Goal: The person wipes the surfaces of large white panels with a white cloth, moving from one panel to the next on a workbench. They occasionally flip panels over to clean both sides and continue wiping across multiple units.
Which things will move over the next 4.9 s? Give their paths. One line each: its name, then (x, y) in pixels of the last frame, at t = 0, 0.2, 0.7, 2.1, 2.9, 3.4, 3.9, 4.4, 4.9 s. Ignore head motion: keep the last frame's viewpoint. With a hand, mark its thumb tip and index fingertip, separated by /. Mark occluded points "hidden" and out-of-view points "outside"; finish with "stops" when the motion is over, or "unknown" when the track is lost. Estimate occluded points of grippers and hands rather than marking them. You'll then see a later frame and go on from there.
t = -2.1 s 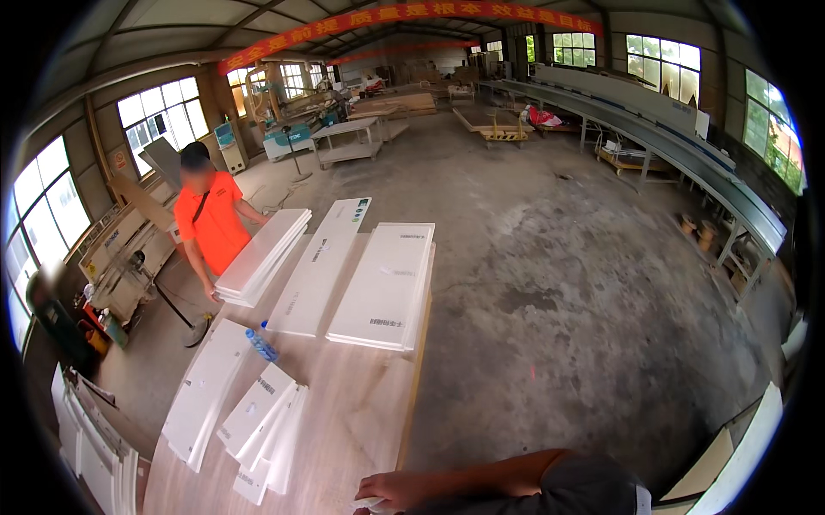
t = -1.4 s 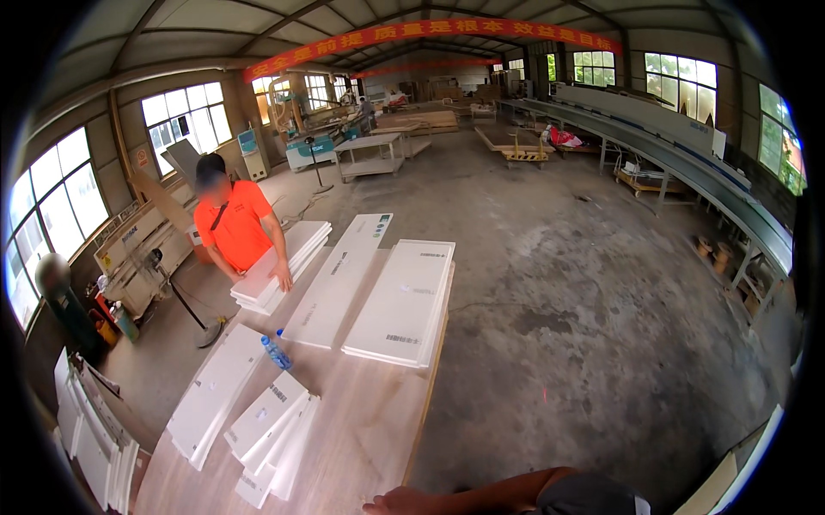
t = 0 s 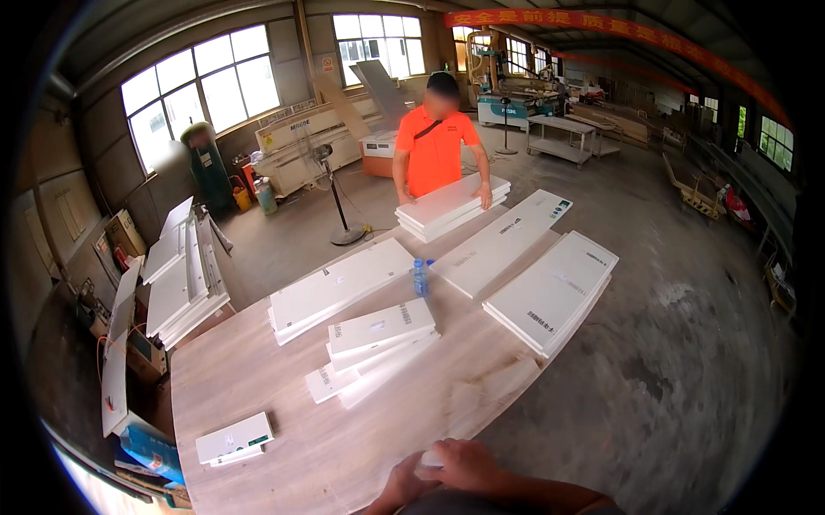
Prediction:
white cloth: (432, 458) (424, 459) (422, 483) (609, 451) (622, 493) outside outside hidden hidden
left hand: (441, 478)/(426, 453) (437, 478)/(424, 453) (439, 494)/(438, 472) (595, 474)/(594, 458) (616, 494)/(608, 484) outside outside outside outside
right hand: (424, 470)/(438, 454) (417, 470)/(431, 454) (411, 495)/(423, 481) (610, 467)/(611, 446) (630, 489)/(617, 489) outside outside unknown

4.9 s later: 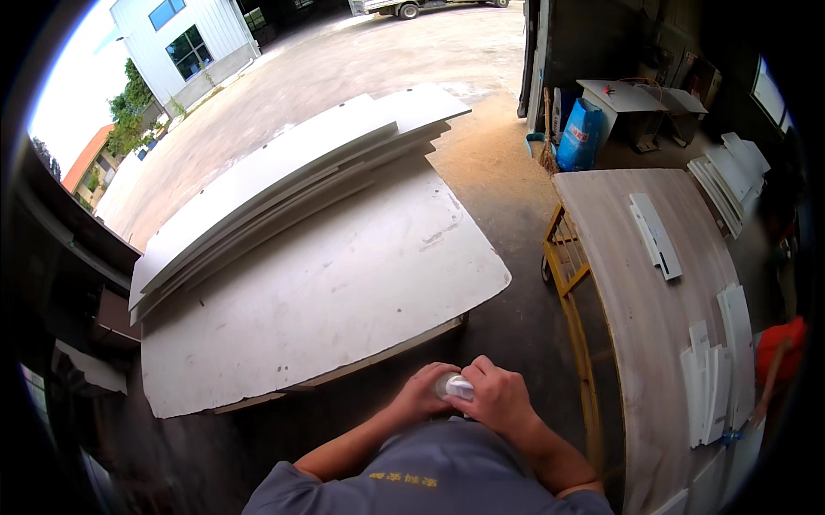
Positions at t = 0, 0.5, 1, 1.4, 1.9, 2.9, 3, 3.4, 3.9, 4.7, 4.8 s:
white cloth: (460, 388) (491, 312) (618, 317) (640, 338) (643, 416) hidden hidden hidden (597, 502) (657, 416) (657, 406)
small clear bottle: (446, 386) (480, 301) (615, 294) hidden hidden hidden hidden hidden (569, 514) (649, 421) (648, 409)
cart loaded with long white panels: (309, 257) (309, 257) (388, 207) (394, 210) (433, 214) (280, 338) (282, 335) (269, 359) (284, 364) (297, 438) (295, 424)
left hand: (457, 402)/(457, 371) (489, 340)/(492, 308) (508, 292)/(506, 278) (473, 304)/(467, 297) (482, 289)/(478, 285) (459, 433)/(451, 429) (460, 436)/(452, 431) (441, 477)/(434, 472) outside (517, 371)/(508, 355) (493, 328)/(481, 314)
right hand: (454, 399)/(463, 377) (486, 317)/(495, 301) (614, 315)/(625, 313) (639, 339)/(647, 342) (639, 415)/(647, 417) (631, 443)/(646, 435) (631, 441)/(645, 434) (596, 478)/(611, 469) (590, 501)/(604, 495) (651, 417)/(662, 411) (650, 406)/(661, 400)

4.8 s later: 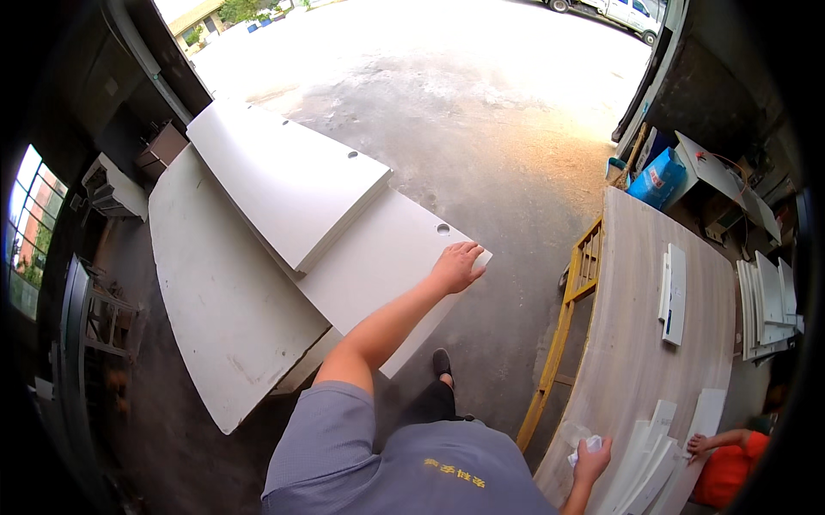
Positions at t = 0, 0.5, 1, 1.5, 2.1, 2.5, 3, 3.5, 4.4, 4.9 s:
white cloth: (590, 447) (627, 354) (637, 233) (644, 227) (572, 171) (411, 112) hidden hidden hidden hidden
small clear bottle: (579, 436) (617, 336) (632, 221) (636, 212) stops
cart loaded with long white panels: (277, 257) (275, 232) (263, 222) (260, 217) (260, 217) (260, 217) (285, 253) (280, 256) (270, 341) (220, 441)
left hand: (482, 266)/(478, 251) (473, 256)/(462, 261) (442, 263)/(430, 270) (447, 255)/(440, 263) (426, 206)/(422, 214) (409, 265)/(418, 265) (395, 256)/(390, 255) (406, 249)/(397, 251) (379, 345)/(368, 341) (365, 372)/(362, 360)
right hand: (583, 442)/(597, 444) (620, 349)/(633, 351) (634, 232)/(641, 232) (637, 223)/(651, 223) (572, 167)/(568, 167) (408, 106)/(403, 114) (286, 193)/(291, 200) (280, 239)/(287, 244) (278, 299)/(286, 302) (275, 349)/(282, 350)

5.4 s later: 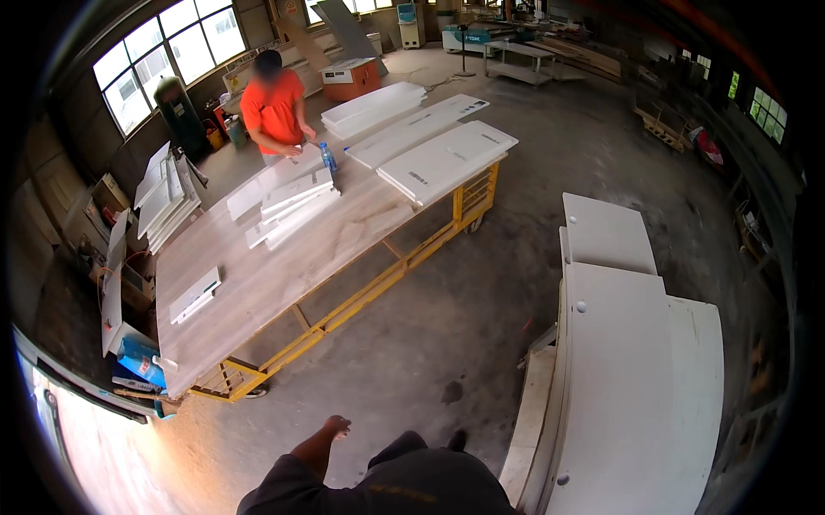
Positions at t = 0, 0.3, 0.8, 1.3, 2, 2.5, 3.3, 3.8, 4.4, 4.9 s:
white cloth: hidden hidden (551, 352) (550, 260) (517, 169) (510, 165) (475, 97) (472, 98) (479, 100) (486, 144)
wide white panel with printed logos on one side: (450, 158) (450, 158) (450, 158) (450, 158) (449, 152) (448, 160) (435, 130) (432, 134) (430, 135) (442, 169)
left hand: (351, 421)/(353, 424) (363, 431)/(366, 432) (402, 306)/(394, 298) (422, 253)/(397, 240) (402, 224)/(403, 241) (410, 237)/(400, 246) (338, 159)/(340, 171) (341, 155)/(342, 169) (340, 156)/(342, 178) (384, 201)/(375, 221)
right hand: (546, 442)/(539, 441) (546, 437)/(539, 436) (564, 342)/(555, 344) (551, 254)/(548, 257) (516, 163)/(518, 168) (511, 161)/(512, 162) (473, 91)/(471, 96) (470, 92)/(468, 97) (478, 94)/(474, 99) (483, 137)/(482, 143)

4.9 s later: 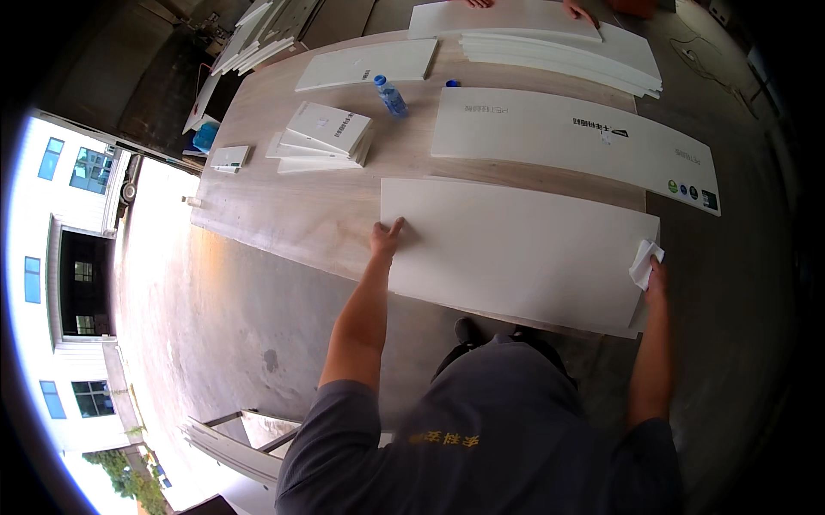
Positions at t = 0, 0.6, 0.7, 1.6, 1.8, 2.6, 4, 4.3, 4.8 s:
white cloth: (644, 263) (617, 278) (568, 296) (292, 243) (291, 246) (219, 246) (375, 241) (383, 219) (466, 215)
small clear bottle: (192, 201) (192, 201) (192, 201) (192, 201) (192, 201) (214, 209) (295, 245) (347, 235) (451, 245)
white bottle cap: (184, 200) (184, 200) (184, 200) (184, 200) (184, 200) (221, 209) (358, 244) stops
left hand: (404, 220)/(386, 226) (376, 267)/(380, 265) (364, 290)/(370, 289) (220, 244)/(217, 243) (215, 218)/(205, 226) (237, 219)/(233, 205) (328, 268)/(321, 244) (381, 261)/(378, 231) (449, 269)/(444, 240)
right hand: (651, 253)/(645, 254) (623, 270)/(620, 263) (571, 294)/(572, 282) (291, 243)/(294, 237) (288, 247)/(297, 233) (217, 244)/(227, 230) (374, 246)/(380, 238) (385, 238)/(382, 221) (470, 228)/(459, 226)

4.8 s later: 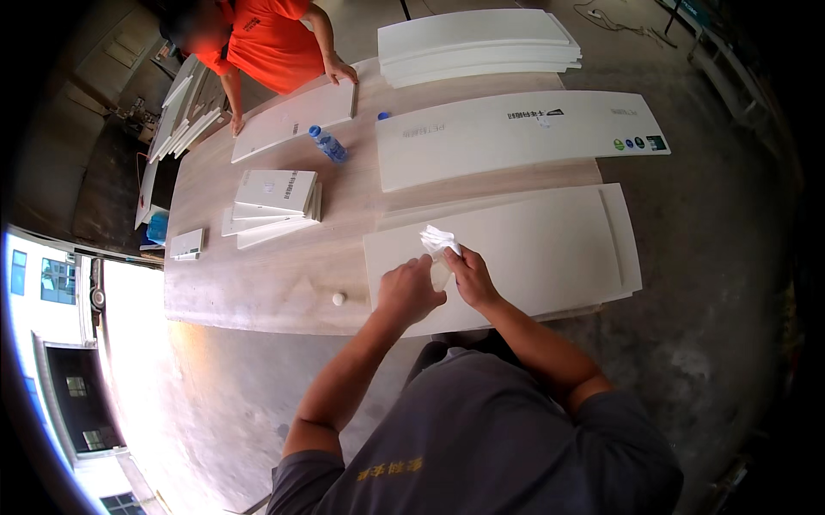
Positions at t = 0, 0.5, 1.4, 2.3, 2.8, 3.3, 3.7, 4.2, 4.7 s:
white cloth: (440, 239) (453, 252) (571, 239) (592, 195) (557, 206) (405, 235) (385, 243) (411, 335) (546, 302)
small clear bottle: (438, 272) (451, 272) (466, 271) (466, 274) (452, 275) (332, 315) (337, 313) (340, 306) (330, 311)
left hand: (440, 295)/(425, 270) (474, 271)/(471, 251) (466, 292)/(453, 265) (469, 293)/(455, 268) (461, 291)/(445, 268) (348, 318)/(329, 309) (354, 315)/(337, 306) (357, 308)/(338, 299) (390, 316)/(366, 305)
right hand: (448, 251)/(436, 252) (459, 271)/(457, 242) (550, 250)/(576, 225) (566, 201)/(591, 183) (536, 227)/(552, 196) (389, 262)/(396, 228) (378, 270)/(377, 238) (408, 368)/(401, 337) (523, 324)/(542, 294)

